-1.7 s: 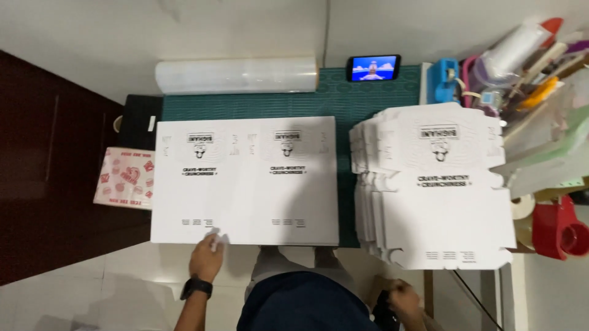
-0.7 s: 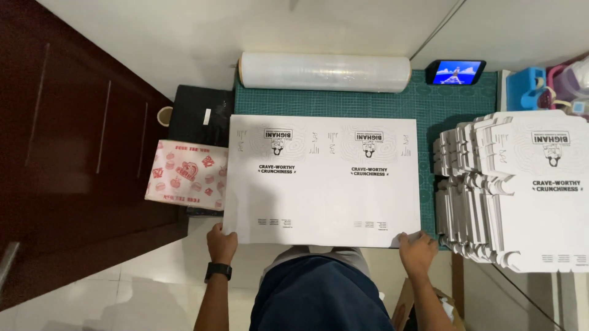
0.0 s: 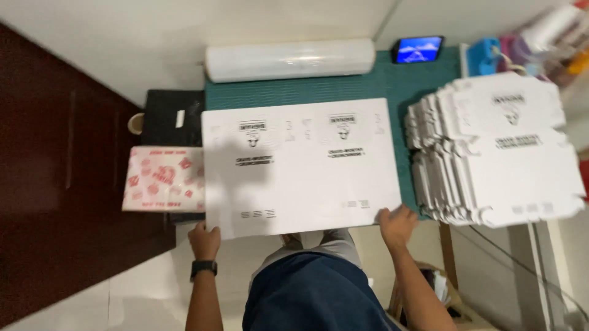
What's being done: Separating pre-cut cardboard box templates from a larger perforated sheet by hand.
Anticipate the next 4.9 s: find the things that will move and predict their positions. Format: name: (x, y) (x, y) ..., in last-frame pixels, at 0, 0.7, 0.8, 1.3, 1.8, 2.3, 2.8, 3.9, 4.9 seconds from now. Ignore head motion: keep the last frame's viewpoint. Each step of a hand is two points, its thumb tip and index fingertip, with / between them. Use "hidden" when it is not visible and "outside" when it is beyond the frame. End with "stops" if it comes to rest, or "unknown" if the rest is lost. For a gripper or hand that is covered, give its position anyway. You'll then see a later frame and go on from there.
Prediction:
large white perforated cardboard sheet: (302, 167) (297, 166) (297, 166) (297, 169) (298, 165) (305, 178) (292, 166) (279, 177) (276, 182)
left hand: (215, 228)/(209, 223) (214, 231)/(210, 229) (213, 230)/(207, 227) (211, 225)/(207, 223) (221, 193)/(210, 195) (248, 292)/(246, 297) (221, 280)/(217, 281) (197, 218)/(179, 216) (308, 226)/(301, 235)
right hand: (386, 211)/(403, 208) (387, 211)/(404, 207) (388, 211)/(405, 207) (387, 211)/(404, 206) (386, 211)/(401, 208) (399, 158)/(403, 159) (410, 142)/(412, 141) (357, 179)/(381, 180) (319, 233)/(305, 192)

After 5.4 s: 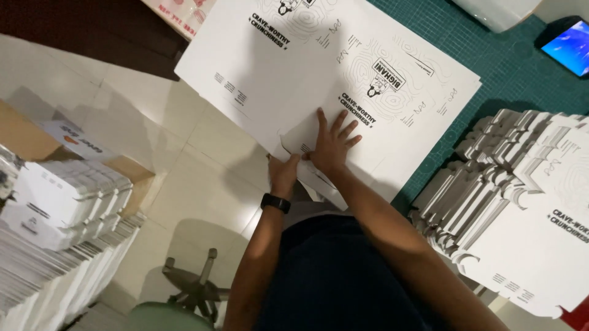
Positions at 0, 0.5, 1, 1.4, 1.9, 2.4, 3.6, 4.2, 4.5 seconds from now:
large white perforated cardboard sheet: (302, 81) (311, 67) (320, 68) (335, 75) (329, 69) (326, 64) (332, 43) (311, 61) (309, 62)
left hand: (301, 153)/(293, 147) (316, 171)/(306, 169) (341, 183)/(385, 147) (345, 183)/(386, 144) (339, 180)/(381, 141) (346, 172)/(383, 137) (449, 113)/(466, 106) (409, 111)/(404, 60) (420, 109)/(408, 56)
right hand: (302, 159)/(320, 111) (350, 198)/(350, 203) (353, 193)/(342, 185) (355, 191)/(340, 186) (357, 176)/(346, 187) (386, 153)/(390, 162) (408, 116)/(429, 117) (407, 126)/(404, 132) (400, 126)/(401, 133)

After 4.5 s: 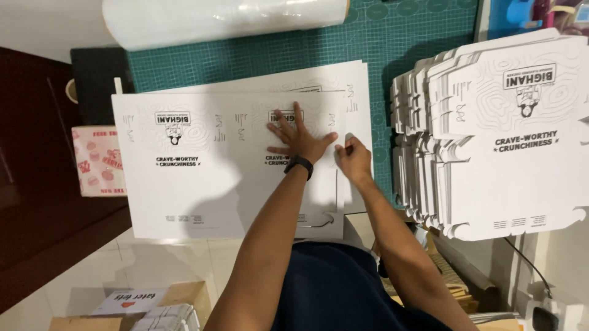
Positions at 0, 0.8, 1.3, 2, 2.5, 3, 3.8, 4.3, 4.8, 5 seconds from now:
large white perforated cardboard sheet: (228, 165) (230, 164) (228, 166) (231, 162) (231, 166) (229, 165) (233, 163) (220, 166) (207, 169) (212, 162)
left hand: (337, 134)/(295, 104) (325, 124)/(296, 105) (326, 125)/(297, 106) (328, 148)/(300, 115) (336, 162)/(297, 124) (332, 160)/(296, 124) (324, 163)/(297, 122) (276, 140)/(262, 115) (249, 115)/(244, 96) (244, 113)/(238, 98)
right hand: (338, 148)/(343, 151) (327, 116)/(336, 116) (324, 105)/(332, 103) (335, 162)/(344, 154) (336, 163)/(343, 159) (331, 166)/(335, 163) (333, 158)/(338, 153) (317, 175)/(322, 165) (281, 209)/(289, 199) (319, 195)/(332, 187)

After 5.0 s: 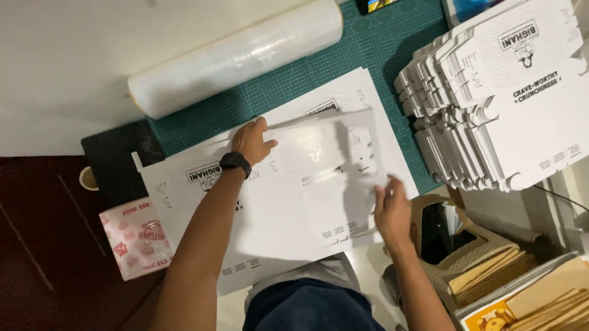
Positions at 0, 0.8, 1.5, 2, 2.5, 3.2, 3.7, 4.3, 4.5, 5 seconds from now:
large white perforated cardboard sheet: (258, 198) (239, 196) (237, 205) (247, 210) (254, 199) (266, 207) (264, 213) (273, 217) (278, 212) (267, 222)
left hand: (275, 142)/(265, 131) (270, 180)/(277, 176) (266, 202)/(269, 203) (277, 203)/(275, 208) (181, 190)/(148, 189) (222, 260)/(209, 276) (188, 230)/(177, 245) (217, 259)/(194, 261) (269, 296)/(255, 326) (216, 289)/(203, 296)
right hand: (377, 190)/(386, 179) (277, 151)/(285, 166) (283, 184)/(296, 193) (283, 183)/(296, 191) (274, 200)/(292, 213) (277, 204)/(296, 217) (279, 211)/(295, 219) (285, 193)/(292, 213) (291, 196)/(294, 214) (290, 219)/(304, 230)

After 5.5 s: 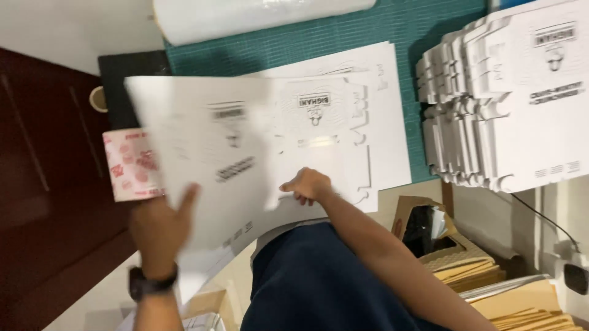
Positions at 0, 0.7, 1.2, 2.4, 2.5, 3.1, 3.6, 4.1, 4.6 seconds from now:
large white perforated cardboard sheet: (262, 161) (260, 150) (263, 150) (247, 148) (250, 150) (264, 148) (273, 147) (279, 148) (290, 158)
white die-cut box template: (322, 145) (322, 145) (322, 145) (322, 145) (322, 145) (322, 145) (322, 145) (310, 137) (320, 139)
left hand: (195, 189)/(169, 205) (287, 202)/(265, 217) (295, 202)/(270, 217) (242, 215)/(253, 235) (241, 215)/(249, 228) (274, 215)/(266, 226) (357, 224)/(358, 199) (359, 219)/(356, 198) (338, 209)/(339, 195)
right hand: (280, 188)/(295, 198) (286, 196)/(301, 206) (288, 210)/(303, 213) (295, 202)/(301, 202) (294, 203)/(301, 203) (371, 192)/(383, 193) (373, 194)/(375, 196) (359, 198)/(351, 200) (357, 186)/(356, 189)

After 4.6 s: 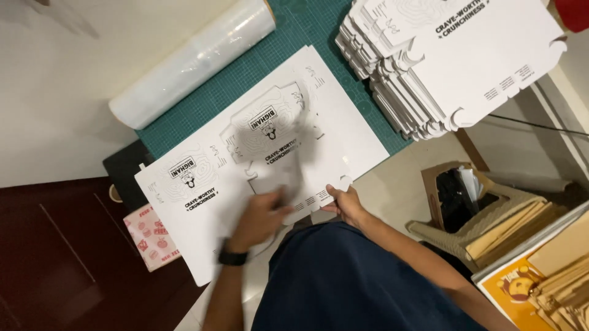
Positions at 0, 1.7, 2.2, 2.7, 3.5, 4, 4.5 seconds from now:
large white perforated cardboard sheet: (230, 184) (199, 192) (241, 196) (249, 192) (247, 190) (239, 192) (236, 190)
white die-cut box template: (287, 154) (431, 145) (506, 65) outside (463, 27) (469, 12) (469, 12)
left hand: (291, 211)/(291, 198) (273, 237)/(258, 212) (339, 198)/(330, 182) (344, 195)/(335, 184) (346, 198)/(337, 190) (344, 191)/(338, 187) (259, 248)/(252, 259)
right hand: (327, 183)/(334, 186) (492, 130)/(490, 119) unknown

